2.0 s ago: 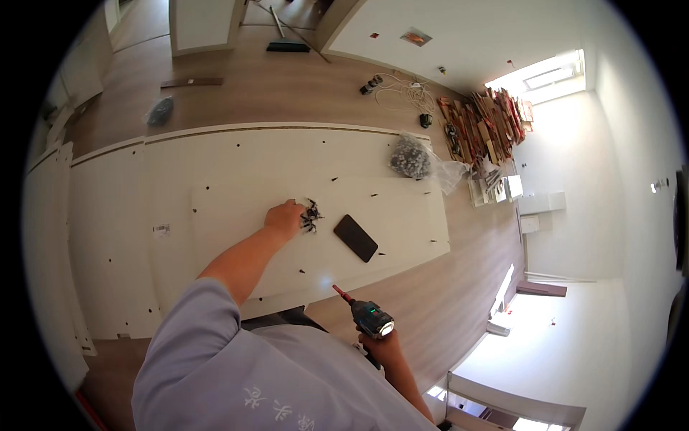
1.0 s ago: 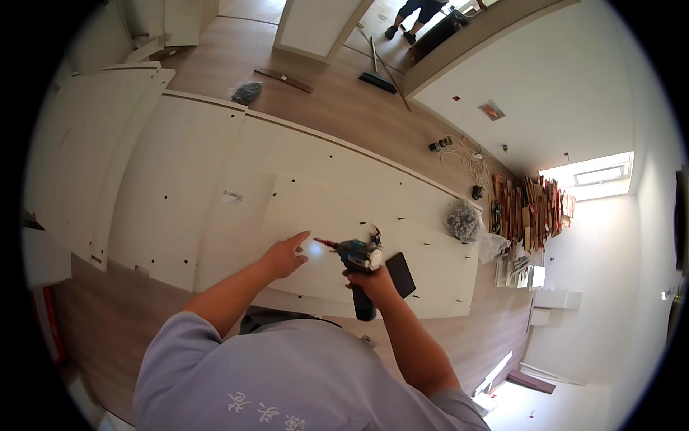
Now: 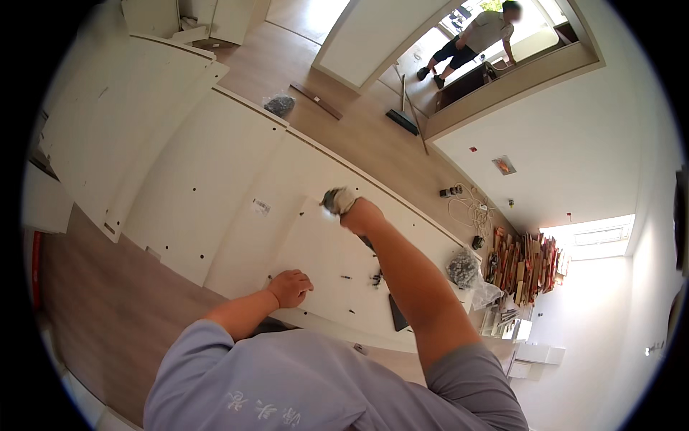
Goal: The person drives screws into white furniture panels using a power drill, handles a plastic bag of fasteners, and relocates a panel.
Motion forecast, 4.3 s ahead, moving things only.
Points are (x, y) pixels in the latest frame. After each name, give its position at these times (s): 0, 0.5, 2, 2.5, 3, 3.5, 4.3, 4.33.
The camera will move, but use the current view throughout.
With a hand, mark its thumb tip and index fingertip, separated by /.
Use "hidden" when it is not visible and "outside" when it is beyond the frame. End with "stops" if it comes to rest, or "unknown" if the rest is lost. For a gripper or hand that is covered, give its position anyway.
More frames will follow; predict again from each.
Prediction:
cordless power drill with red bit: (338, 201) (335, 193) (381, 401) (395, 382) (395, 370) (389, 366) (344, 393) (339, 394)
bunch of black screws: (377, 279) (377, 279) (353, 271) (291, 242) (271, 244) (269, 233) (253, 240) (253, 240)
left hand: (305, 292)/(309, 291) (301, 292)/(306, 291) (353, 277)/(354, 274) (293, 242)/(294, 239) (273, 246)/(274, 235) (266, 227)/(273, 224) (249, 291)/(251, 288) (248, 298)/(251, 295)
right hand: (347, 221)/(350, 218) (346, 215)/(347, 216) (364, 405)/(371, 397) (378, 389)/(385, 379) (378, 381)/(383, 368) (372, 378)/(376, 363) (323, 406)/(331, 390) (319, 407)/(327, 390)

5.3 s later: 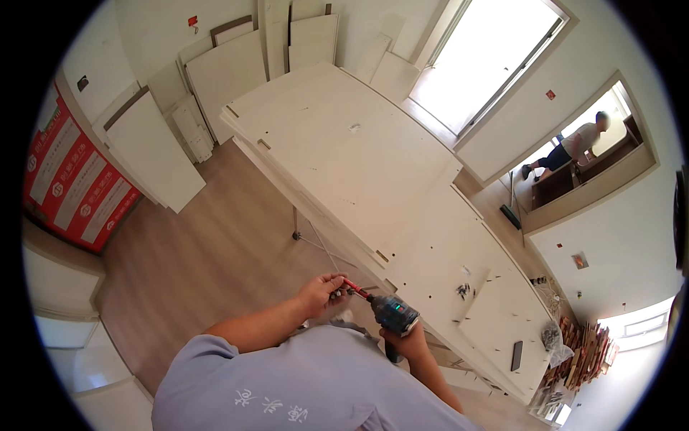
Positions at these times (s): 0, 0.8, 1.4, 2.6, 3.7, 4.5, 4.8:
cordless power drill with red bit: (394, 316) (345, 137) (324, 89) (298, 106) (275, 125) (294, 117) (311, 140)
black connector screw: (342, 280) (314, 132) (306, 108) stops
black connector screw: hidden hidden hidden (280, 133) (266, 133) stops
left hand: (340, 277)/(345, 278) (263, 153)/(271, 150) (277, 117)/(284, 114) (275, 109)/(277, 116) (259, 126)/(266, 124) (261, 126)/(263, 129) (280, 137)/(278, 140)
right hand: (382, 334)/(384, 317) (338, 146)/(339, 149) (315, 95)/(323, 100) (285, 111)/(291, 112) (269, 130)/(281, 130) (282, 125)/(291, 125) (302, 151)/(306, 148)

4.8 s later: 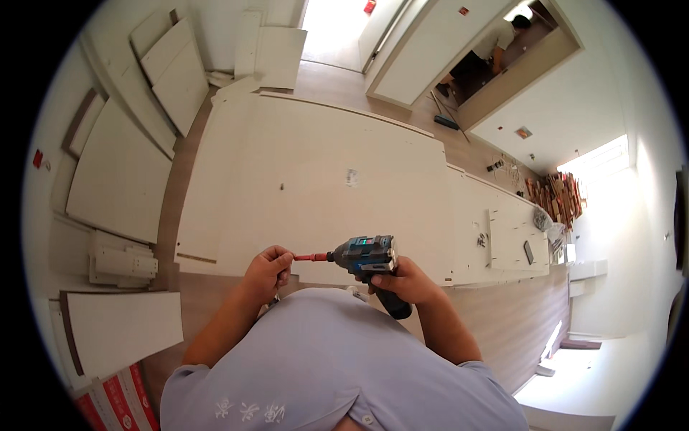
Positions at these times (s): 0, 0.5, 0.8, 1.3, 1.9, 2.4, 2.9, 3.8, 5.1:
cordless power drill with red bit: (367, 256) (466, 254) (482, 257) (473, 245) (467, 246) stops
large white notched furniture panel: (328, 192) (328, 192) (328, 192) (328, 192) (328, 192) (328, 192) (337, 191) (347, 217) (369, 93)
black connector screw: (292, 258) (385, 260) (420, 251) hidden hidden hidden hidden hidden hidden
left hand: (290, 254)/(289, 257) (383, 252)/(383, 262) (412, 236)/(419, 250) (363, 253)/(366, 258) (280, 278)/(292, 290) (242, 272)/(242, 282) (207, 247)/(197, 237) (210, 295)/(218, 273) (224, 132)/(215, 150)
right hand: (373, 279)/(362, 266) (452, 272)/(440, 266) (471, 271)/(457, 265) (465, 256)/(471, 242) (449, 258)/(453, 244) (410, 293)/(420, 269) (422, 287)/(422, 270) (441, 306)/(440, 286) (478, 179)/(465, 180)

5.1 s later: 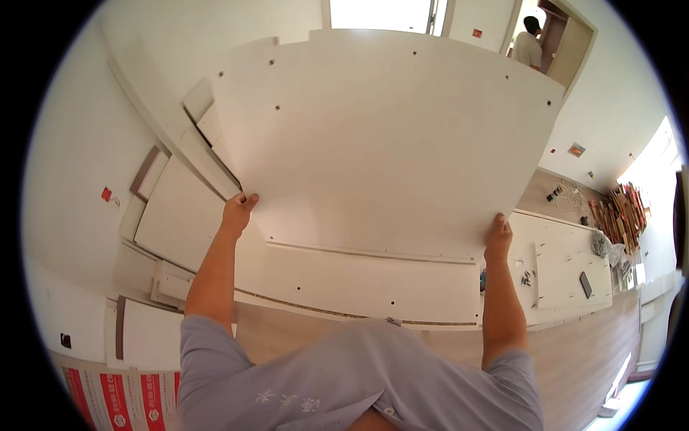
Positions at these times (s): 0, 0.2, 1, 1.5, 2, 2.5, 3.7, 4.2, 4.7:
cordless power drill with red bit: (483, 280) (483, 280) (483, 280) (483, 280) (484, 283) (504, 268) (312, 152) stops
large white notched furniture panel: (382, 145) (368, 180) (360, 234) (363, 237) stops
left hand: (257, 193)/(252, 207) (252, 206)/(251, 220) (260, 238)/(257, 256) (259, 235)/(252, 251) (230, 251)/(233, 244) (221, 247)/(222, 241) (279, 239)/(273, 249) (279, 239)/(274, 247) (272, 237)/(268, 245)
right hand: (500, 213)/(489, 216) (493, 207)/(487, 222) (461, 247)/(463, 262) (470, 261)/(479, 267) (495, 299)/(496, 279) (500, 283)/(509, 265) (320, 163)/(329, 169) (318, 162)/(326, 167) (317, 160)/(325, 163)

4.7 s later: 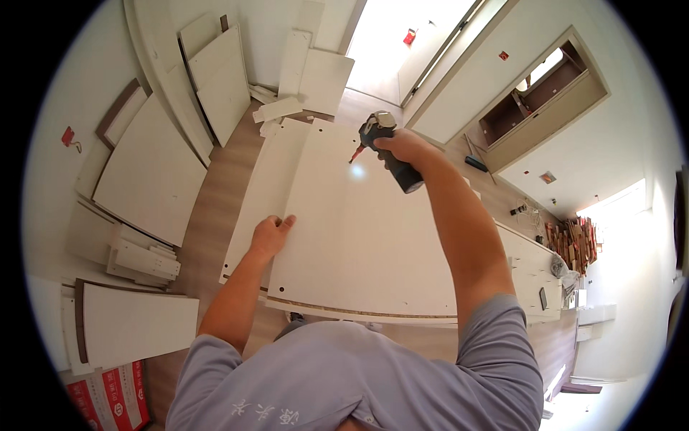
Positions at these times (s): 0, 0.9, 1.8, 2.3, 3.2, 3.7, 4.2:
cordless power drill with red bit: (379, 131) (378, 204) (383, 116) (379, 111) (377, 112) (485, 205) (492, 299)
black connector screw: hidden (322, 224) (354, 139) stops
left hand: (290, 218)/(278, 226) (317, 215)/(324, 203) (305, 220)/(287, 219) (304, 221)/(287, 222) (304, 219)/(286, 218) (299, 220)/(278, 216) (335, 241)/(330, 241)
right hand: (375, 144)/(378, 149) (382, 220)/(377, 221) (377, 124)/(380, 130) (374, 121)/(378, 127) (371, 122)/(376, 127) (477, 220)/(475, 213) (489, 310)/(499, 298)

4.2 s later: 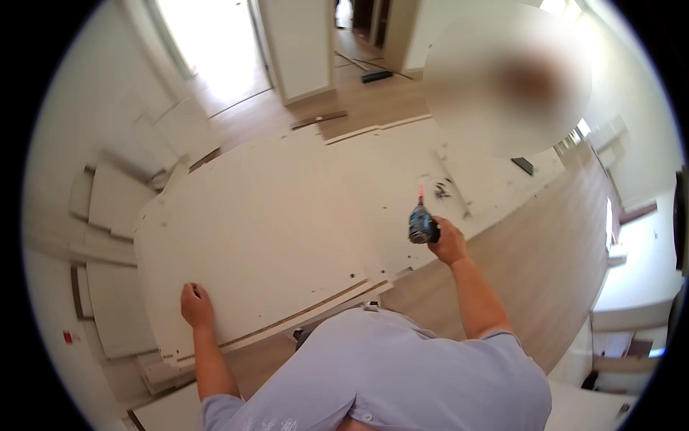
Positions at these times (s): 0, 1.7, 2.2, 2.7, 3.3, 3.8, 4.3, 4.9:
cordless power drill with red bit: (422, 225) (405, 223) (405, 223) (405, 223) (405, 223) (405, 223) (405, 223) hidden
large white notched furniture panel: (258, 237) (258, 237) (241, 237) (245, 233) (249, 240) (255, 262) (347, 342) (309, 424)
left hand: (198, 287)/(196, 289) (256, 293)/(247, 280) (177, 319)/(163, 324) (164, 289)/(167, 300) (157, 316)/(161, 323) (178, 406)/(172, 397) outside outside
right hand: (430, 239)/(433, 217) (453, 205)/(449, 209) (376, 243)/(376, 233) (339, 251)/(359, 227) (364, 230)/(368, 241) (434, 280)/(424, 279) (479, 324)/(460, 313) (350, 383)/(333, 379)

